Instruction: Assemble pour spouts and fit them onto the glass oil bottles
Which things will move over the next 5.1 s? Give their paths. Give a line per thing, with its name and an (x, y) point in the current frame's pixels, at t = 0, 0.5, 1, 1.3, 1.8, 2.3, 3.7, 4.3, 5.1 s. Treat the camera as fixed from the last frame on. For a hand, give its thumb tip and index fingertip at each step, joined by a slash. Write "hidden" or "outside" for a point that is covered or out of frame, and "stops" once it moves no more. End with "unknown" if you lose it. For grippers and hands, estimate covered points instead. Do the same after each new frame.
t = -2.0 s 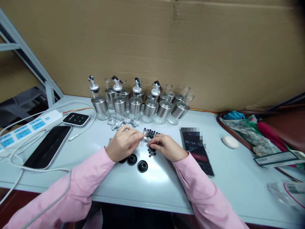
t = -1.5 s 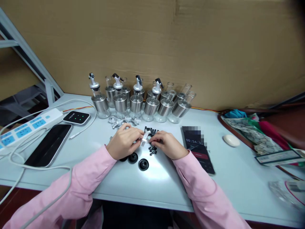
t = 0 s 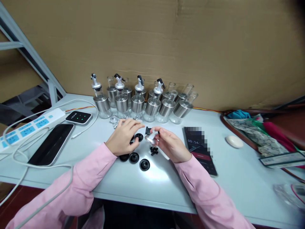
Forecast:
silver pour spout body: (151, 138) (156, 133) (162, 133) (165, 133) (157, 129) (156, 128) (151, 129) (147, 130) (145, 133)
black ribbed stopper: (139, 137) (145, 131) (147, 131) (149, 133) (149, 132) (149, 133) (149, 135) (146, 136) (145, 139)
left hand: (137, 137)/(145, 128) (142, 134)/(140, 132) (140, 132)/(143, 130) (144, 136)/(143, 138) (143, 136)/(143, 138) (143, 137)/(142, 139) (147, 141)/(145, 143) (144, 142)/(144, 135) (142, 144)/(140, 141)
right hand: (158, 129)/(151, 131) (160, 126)/(155, 129) (167, 119)/(160, 128) (168, 118)/(161, 127) (166, 122)/(159, 124) (160, 127)/(159, 121) (150, 141)/(151, 132) (146, 143)/(150, 132) (148, 145)/(146, 135)

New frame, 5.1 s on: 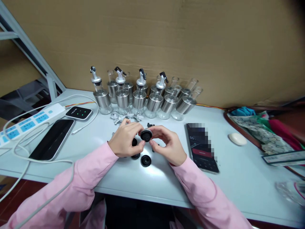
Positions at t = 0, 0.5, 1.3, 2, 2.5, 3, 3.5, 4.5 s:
silver pour spout body: (146, 130) (147, 133) (144, 129) (139, 129) (145, 135) (144, 134) (144, 136) (145, 139)
black spout lever: hidden hidden hidden (157, 132) (152, 136) (151, 133) (149, 138) (151, 139)
left hand: (143, 141)/(142, 138) (142, 143)/(140, 141) (148, 135)/(148, 128) (142, 132)/(144, 122) (149, 138)/(147, 133) (150, 138)/(148, 130) (152, 147)/(147, 134) (153, 152)/(146, 139)
right hand: (150, 142)/(148, 132) (150, 144)/(149, 135) (154, 133)/(150, 129) (158, 131)/(158, 134) (154, 134)/(153, 135) (150, 136)/(151, 129) stops

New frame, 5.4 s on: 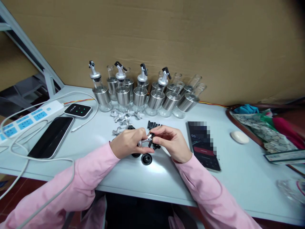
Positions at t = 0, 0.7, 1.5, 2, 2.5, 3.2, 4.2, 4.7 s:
silver pour spout body: (145, 139) (146, 139) (178, 115) (196, 102) (187, 104) (173, 106) (169, 107) (166, 112)
black ribbed stopper: hidden hidden hidden hidden hidden (173, 115) (166, 115) (161, 120)
black spout lever: (151, 141) (153, 139) (181, 114) (196, 101) (190, 101) (180, 102) (175, 98) (173, 102)
glass oil bottle with steel sleeve: (171, 102) (171, 102) (170, 102) (179, 114) (149, 146) (148, 160) (150, 158) (147, 159)
left hand: (154, 152)/(146, 141) (151, 147)/(152, 137) (144, 133)/(147, 132) (144, 132)/(148, 127) (149, 144)/(157, 135) (143, 148)/(165, 157) (143, 144)/(164, 156) (140, 135)/(165, 155)
right hand: (150, 141)/(153, 134) (154, 138)/(152, 134) (177, 96)/(179, 85) (188, 99)/(188, 95) (169, 112)/(169, 109) (181, 108)/(174, 107) (161, 131)/(171, 108) (161, 132)/(164, 109)

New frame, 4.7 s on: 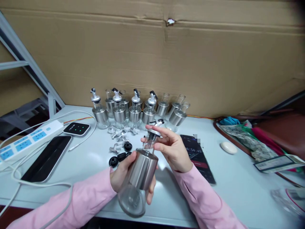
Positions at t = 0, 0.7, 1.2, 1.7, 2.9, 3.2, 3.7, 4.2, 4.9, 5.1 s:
silver pour spout body: (155, 129) (191, 116) (185, 115) (169, 104) stops
black ribbed stopper: (152, 136) (185, 120) (175, 114) (167, 110) stops
black spout lever: (160, 122) (199, 107) (192, 111) (172, 98) stops
glass oil bottle with steel sleeve: (142, 174) (169, 143) (173, 131) (162, 121) stops
silver pour spout body: hidden hidden hidden hidden (127, 137) (132, 134) (143, 150) (140, 151) (141, 147) (142, 147)
left hand: (135, 151)/(159, 169) (137, 146)/(147, 140) (123, 130)/(130, 130) (117, 127)/(123, 126) (122, 138)/(127, 139) (128, 137)/(132, 136) (139, 148)/(142, 149) (135, 149)/(138, 151) stops
right hand: (153, 147)/(154, 127) (185, 123)/(200, 110) (182, 124)/(180, 120) (172, 132)/(165, 118) (161, 136)/(161, 124) (161, 135)/(160, 127) (148, 145)/(145, 144) (147, 157)/(151, 157) (150, 143)/(146, 143) (149, 143)/(147, 141)

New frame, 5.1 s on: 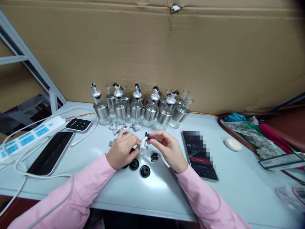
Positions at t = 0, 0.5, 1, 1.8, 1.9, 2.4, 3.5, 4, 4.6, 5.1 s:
silver pour spout body: (143, 143) (144, 146) (144, 147) (154, 142) (156, 140) (156, 140) (155, 145) (156, 142) (153, 136) (151, 138)
small black spout cap: (147, 135) (149, 138) (149, 140) (159, 134) (161, 132) (160, 133) hidden hidden (161, 133) (158, 134)
black ribbed stopper: (130, 143) (130, 143) (130, 143) (130, 143) (131, 142) (135, 138) (145, 141) (145, 140) (145, 142) (146, 144)
left hand: (137, 145)/(140, 147) (137, 147)/(141, 149) (138, 147)/(141, 149) (129, 139)/(134, 135) (129, 139)/(133, 136) (133, 136)/(134, 138) (138, 143)/(145, 140) (141, 145)/(143, 142) (142, 146)/(143, 144) (142, 147)/(145, 137)
right hand: (150, 139)/(149, 137) (150, 138)/(149, 138) (152, 138)/(143, 140) (160, 130)/(153, 135) (162, 129)/(156, 134) (161, 129)/(155, 134) (157, 134)/(153, 138) (160, 131)/(155, 136) (162, 130)/(157, 132) (159, 132)/(155, 133)

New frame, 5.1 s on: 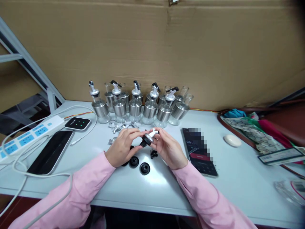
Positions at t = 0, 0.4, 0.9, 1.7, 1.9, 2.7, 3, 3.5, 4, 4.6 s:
silver pour spout body: (151, 135) (151, 136) (147, 133) (146, 135) (146, 136) (146, 136) (145, 137) (145, 138) (146, 139) (144, 136)
left hand: (141, 145)/(145, 134) (142, 146)/(150, 134) (142, 144)/(145, 131) (145, 150)/(145, 134) (145, 151)/(145, 136) (144, 150)/(144, 138) (145, 150)/(144, 138) (143, 148)/(143, 140) (142, 148)/(148, 138) (140, 145)/(141, 139)
right hand: (159, 129)/(154, 131) (158, 129)/(152, 129) (144, 146)/(144, 131) (148, 149)/(143, 136) (149, 150)/(143, 136) (149, 151)/(143, 137) (149, 151)/(143, 138) (149, 151)/(143, 140) (147, 150)/(147, 143) (146, 146)/(145, 140)

